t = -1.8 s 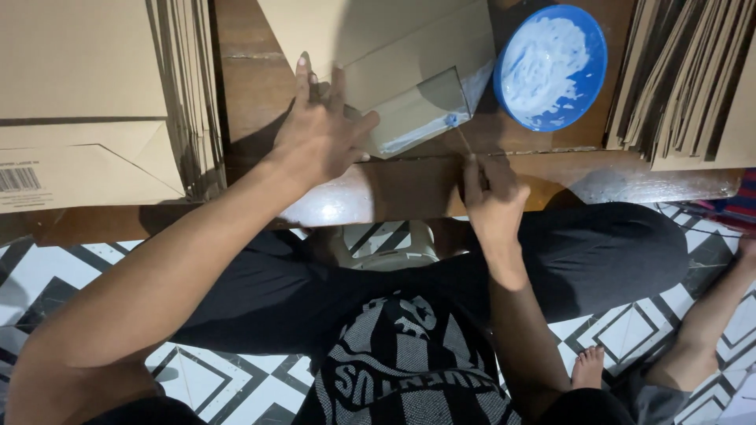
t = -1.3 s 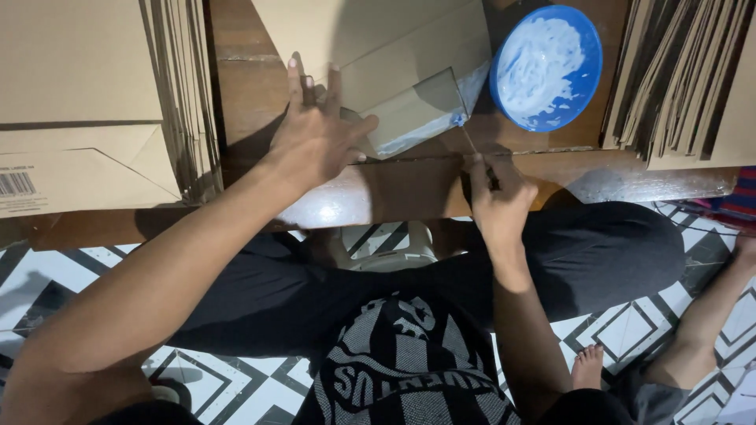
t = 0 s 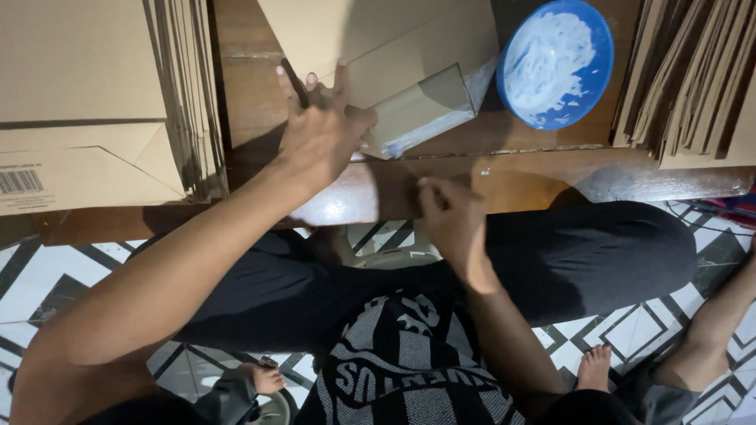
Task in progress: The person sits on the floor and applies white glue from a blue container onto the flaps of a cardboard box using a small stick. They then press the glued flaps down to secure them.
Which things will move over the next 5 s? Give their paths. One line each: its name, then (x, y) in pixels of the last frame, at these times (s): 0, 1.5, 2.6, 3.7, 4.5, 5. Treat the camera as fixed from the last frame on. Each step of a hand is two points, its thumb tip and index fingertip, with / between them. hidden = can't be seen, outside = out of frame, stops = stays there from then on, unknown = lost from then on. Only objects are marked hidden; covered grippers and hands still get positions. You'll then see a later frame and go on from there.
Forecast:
flat brown cardboard box with flaps: (380, 50) (380, 47) (375, 43) (374, 36) (378, 40) (397, 46)
thin wooden glue stick: (413, 176) (418, 170) (471, 136) (581, 87) (561, 79) (564, 114)
left hand: (357, 139)/(357, 126) (357, 139)/(362, 111) (355, 139)/(365, 107) (333, 125)/(373, 90) (333, 133)/(377, 93) (329, 117)/(353, 94)
right hand: (428, 189)/(427, 180) (432, 184)/(433, 175) (477, 149)/(476, 148) (585, 88)/(585, 79) (573, 83)/(570, 73) (577, 126)/(568, 122)

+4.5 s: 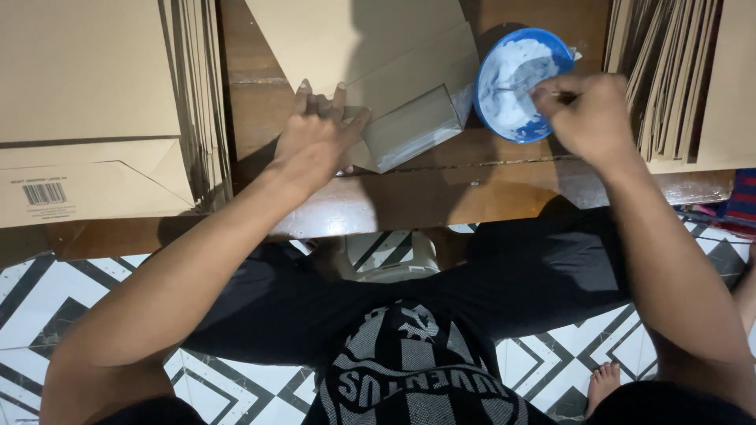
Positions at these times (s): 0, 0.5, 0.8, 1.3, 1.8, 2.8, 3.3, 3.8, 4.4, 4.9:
flat brown cardboard box with flaps: (369, 61) (385, 65) stops
thin wooden glue stick: (535, 91) (537, 120) (388, 158) (389, 164) (389, 166) (388, 171) (399, 174) (389, 170) (366, 178) (375, 173)
left hand: (329, 146)/(369, 108) (325, 130)/(347, 109) (323, 126)/(349, 108) (336, 131)/(350, 107) (332, 128)/(348, 109) (331, 126)/(349, 113) (331, 143)/(349, 109) (329, 131)/(349, 110) (320, 126)/(349, 112) (324, 134)/(352, 109)
right hand: (545, 94)/(543, 85) (550, 130)/(541, 127) (405, 163)/(404, 154) (404, 175)/(400, 163) (410, 184)/(404, 179) (397, 184)/(400, 177) (411, 186)/(418, 189) (400, 180)/(404, 178) (376, 193)/(379, 189) (390, 184)/(392, 179)

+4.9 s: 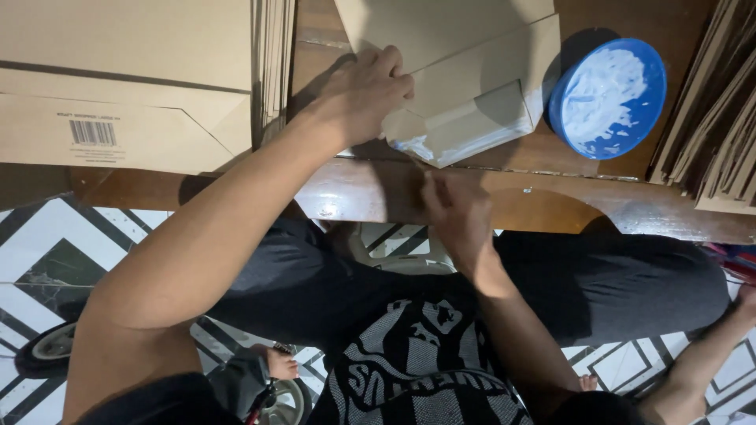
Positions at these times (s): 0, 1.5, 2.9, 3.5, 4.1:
thin wooden glue stick: (419, 166) (427, 173) (438, 177) (462, 184) (483, 186)
right hand: (433, 181)/(436, 176) (435, 188)/(437, 185) (446, 195)/(447, 188) (468, 198)/(470, 196) (498, 201)/(498, 199)

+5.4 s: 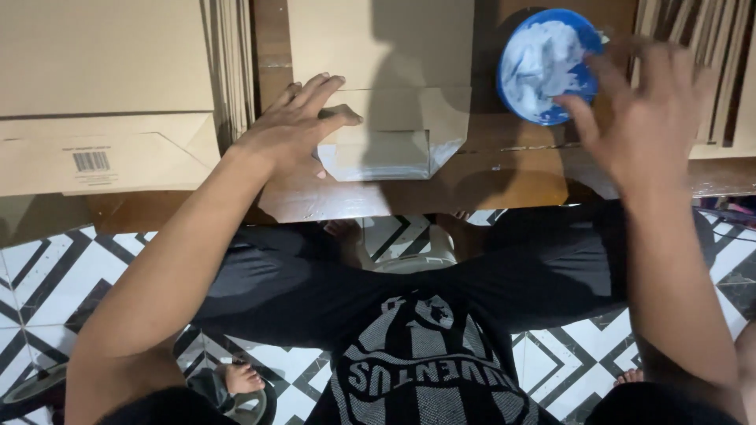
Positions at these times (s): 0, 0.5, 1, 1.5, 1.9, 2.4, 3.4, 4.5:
left hand: (311, 175)/(354, 120) (327, 181)/(357, 115) (328, 153)/(356, 100) (344, 135)/(372, 114) (354, 143)/(349, 108) (351, 143)/(350, 111) (362, 101)/(366, 89) (375, 111)/(359, 89)
right hand: (562, 95)/(590, 57) (447, 174)/(444, 96) (448, 148)/(456, 86) (406, 123)/(424, 78) (359, 93)/(371, 49) (383, 103)/(392, 49) (406, 103)/(400, 55) (397, 109)/(405, 56)

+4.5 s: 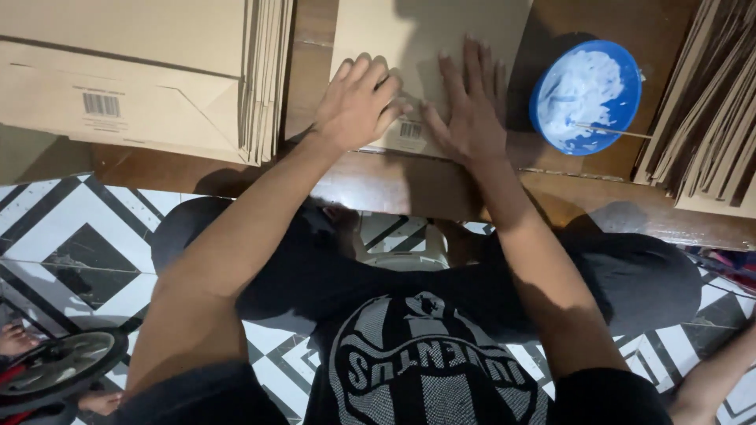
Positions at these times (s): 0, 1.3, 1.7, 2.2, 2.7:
flat brown cardboard box with flaps: (428, 66) (419, 67) (440, 73) (448, 74) (439, 78)
left hand: (406, 103)/(394, 79) (420, 183)/(407, 145) (397, 160)/(385, 126) (393, 160)/(372, 120) (387, 160)/(360, 123)

